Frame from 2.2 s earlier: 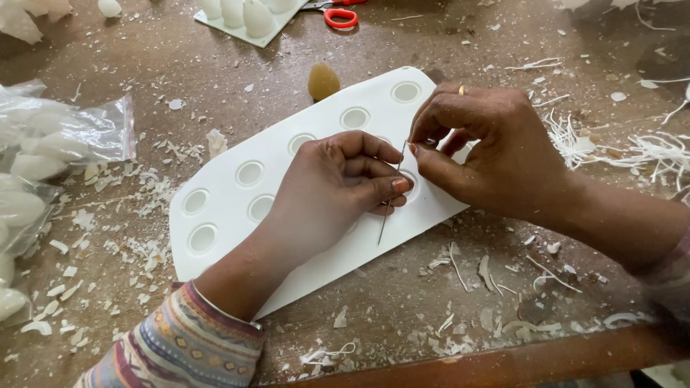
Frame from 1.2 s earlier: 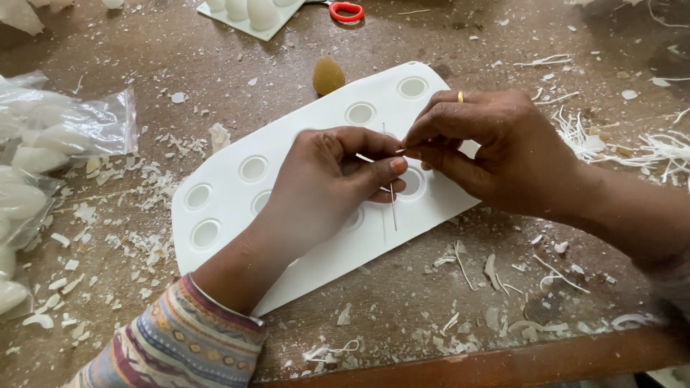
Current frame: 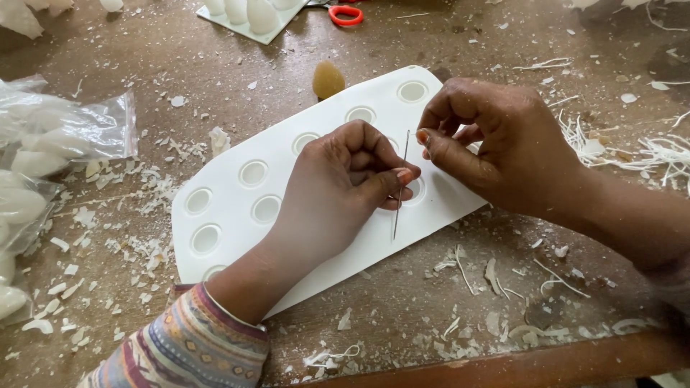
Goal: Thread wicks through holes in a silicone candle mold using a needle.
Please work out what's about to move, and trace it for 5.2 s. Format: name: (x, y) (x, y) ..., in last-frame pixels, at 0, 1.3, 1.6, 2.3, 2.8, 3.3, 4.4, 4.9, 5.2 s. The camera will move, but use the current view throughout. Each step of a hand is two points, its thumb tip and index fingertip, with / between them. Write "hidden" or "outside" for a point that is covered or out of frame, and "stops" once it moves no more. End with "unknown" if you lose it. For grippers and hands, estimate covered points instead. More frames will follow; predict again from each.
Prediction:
short white wick: hidden hidden (404, 156) (407, 158) hidden hidden (418, 126) (426, 131) (421, 129)
left hand: (404, 175)/(394, 166) (407, 172)/(397, 165) (407, 170)/(404, 160) (400, 156)/(402, 177) (405, 180)/(400, 174) (408, 183)/(401, 177) stops
right hand: (423, 138)/(431, 132) (423, 135)/(431, 130) (418, 158)/(422, 147) (418, 161)/(417, 153) (428, 136)/(432, 129) (422, 139)/(432, 133) (448, 92)/(432, 82) (428, 160)/(422, 115) (425, 154)/(430, 134)

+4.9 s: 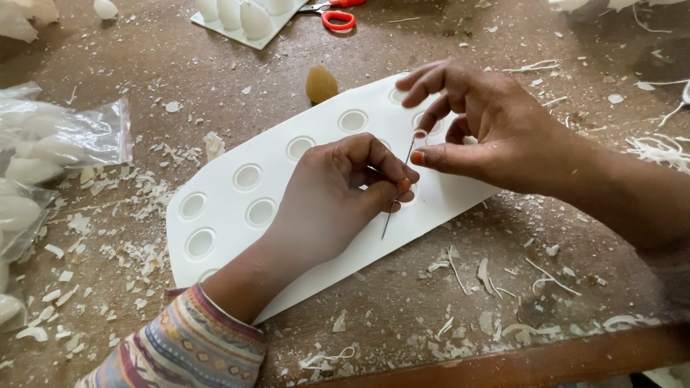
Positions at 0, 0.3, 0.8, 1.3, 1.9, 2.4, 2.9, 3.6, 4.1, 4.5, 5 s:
white silicone candle mold: (322, 194) (322, 194) (322, 194) (322, 194) (322, 194) (327, 197) (327, 196) (327, 196) (330, 194) (329, 192) (344, 185)
long metal needle: (398, 186) (398, 185) (396, 184) (397, 184) (475, 114) (457, 212) (453, 116) (424, 147) (406, 157) (412, 152) (432, 138)
short white wick: (419, 133) (414, 131) (415, 136) (414, 140) (471, 114) (492, 97) (531, 65) hidden hidden hidden (464, 102)
left hand: (400, 187)/(399, 182) (404, 184)/(398, 179) (401, 186)/(397, 180) (397, 185)/(398, 180) (404, 161)/(404, 145) (383, 137)/(382, 134) (383, 132)/(383, 132) (376, 136)/(379, 126) (381, 135)/(383, 124) (381, 134)/(392, 127) (392, 148)/(407, 94)
right hand: (421, 161)/(415, 118) (418, 156)/(423, 135) (437, 138)/(438, 141) (426, 152)/(402, 140) (473, 87)/(469, 109) (463, 180)/(433, 198) (503, 76)/(521, 86) (441, 149)/(455, 140) (417, 166)/(427, 163) (417, 159)/(435, 157) (477, 75)/(476, 83)

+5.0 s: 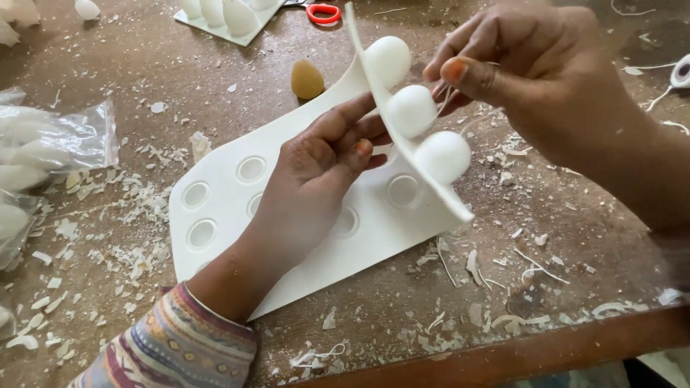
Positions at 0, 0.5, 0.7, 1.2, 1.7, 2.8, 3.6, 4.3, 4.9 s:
white silicone candle mold: (323, 185) (334, 181) (332, 187) (332, 187) (332, 187) (342, 188) (333, 183) stops
long metal needle: (413, 134) (434, 119) (434, 119) (420, 133) (442, 110) (453, 99) (465, 119) (412, 114) (419, 154)
left hand: (373, 146)/(387, 90) (384, 155)/(366, 79) (382, 154)/(369, 83) (386, 152)/(366, 71) (434, 165)/(414, 118) (464, 157)/(440, 124) (448, 135)/(440, 104) (412, 110)/(412, 115) (431, 130)/(428, 127)
right hand: (455, 69)/(454, 77) (481, 146)/(463, 105) (511, 66)/(494, 52) (429, 143)/(421, 133) (442, 97)/(440, 97) (459, 69)/(458, 71) (453, 77)/(441, 79) (494, 96)/(497, 89) (445, 130)/(442, 123)

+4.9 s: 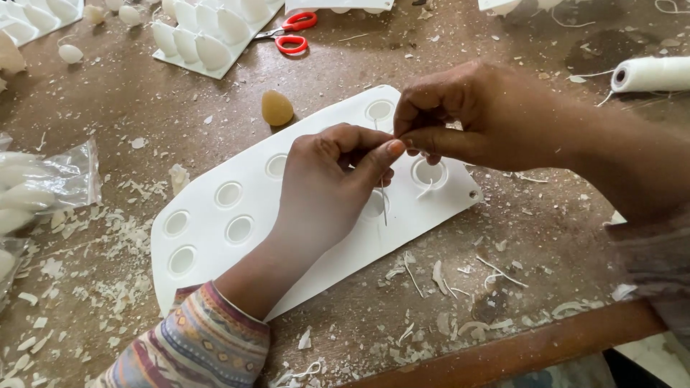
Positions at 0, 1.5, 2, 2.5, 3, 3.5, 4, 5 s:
long metal needle: (381, 175) (364, 160) (354, 151) (359, 172) (357, 181) stops
short white wick: (408, 150) (387, 141) (378, 142) (384, 144) (377, 142) (377, 140) (379, 142) (388, 158)
left hand: (396, 150)/(395, 147) (378, 147)/(380, 151) (369, 139)/(368, 148) (372, 151)/(376, 152) (362, 166)/(368, 155) (366, 167)/(368, 161) stops
right hand: (409, 150)/(406, 143) (408, 143)/(396, 128) (438, 110)/(428, 92) (394, 141)/(390, 134) (390, 140)/(386, 142) (386, 140)/(382, 135) stops

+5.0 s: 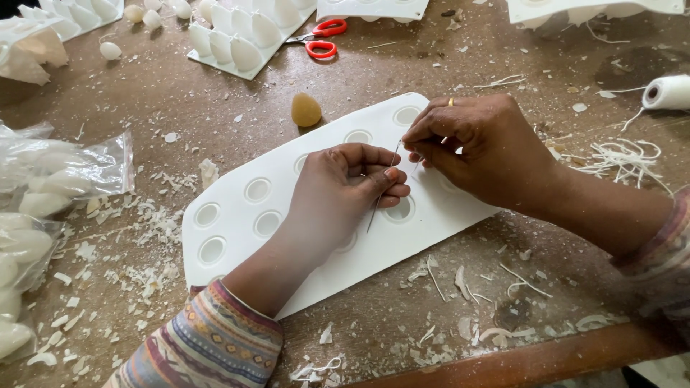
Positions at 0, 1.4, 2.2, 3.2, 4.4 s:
long metal needle: (383, 186) (384, 176) (401, 190) stops
short white wick: (416, 162) (403, 149) (420, 156) (416, 152) (418, 160)
right hand: (414, 147)/(410, 140) (414, 155)/(417, 151) (417, 147)/(423, 141) (416, 144)/(420, 141) (438, 115)/(422, 116)

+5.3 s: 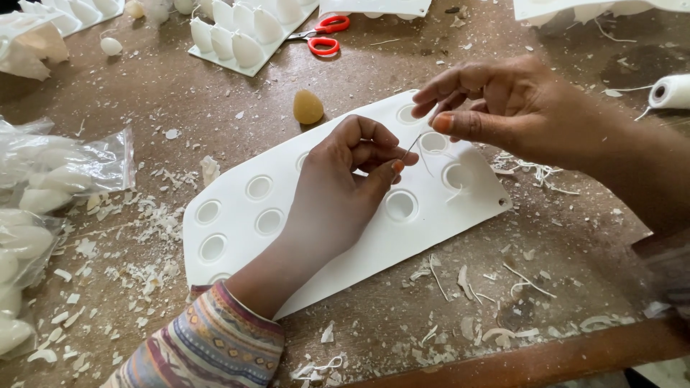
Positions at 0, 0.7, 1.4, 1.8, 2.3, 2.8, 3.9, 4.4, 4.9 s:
white silicone candle mold: (339, 197) (339, 197) (342, 199) (341, 201) (347, 201) (348, 200) (349, 200) stops
long metal needle: (402, 158) (427, 97) (397, 114) (411, 142) (426, 112) (436, 118) (410, 151) (421, 134) hidden
short white wick: (423, 149) (475, 99) (458, 100) (452, 118) (514, 66) (515, 71) hidden (459, 113) hidden
left hand: (396, 164)/(389, 148) (390, 153)/(365, 100) (381, 140)/(384, 120) (384, 147)/(350, 113) (387, 158)/(350, 82) (400, 167)/(396, 135) (408, 167)/(405, 140) (411, 166)/(400, 121) (426, 193)/(415, 117)
right hand: (443, 130)/(424, 109) (474, 74)/(470, 84) (462, 76)/(450, 87) (455, 111)/(449, 128) (475, 72)/(480, 85) (477, 75)/(481, 90) (412, 161)/(422, 159) (431, 135)/(437, 132) (433, 119)/(434, 124)

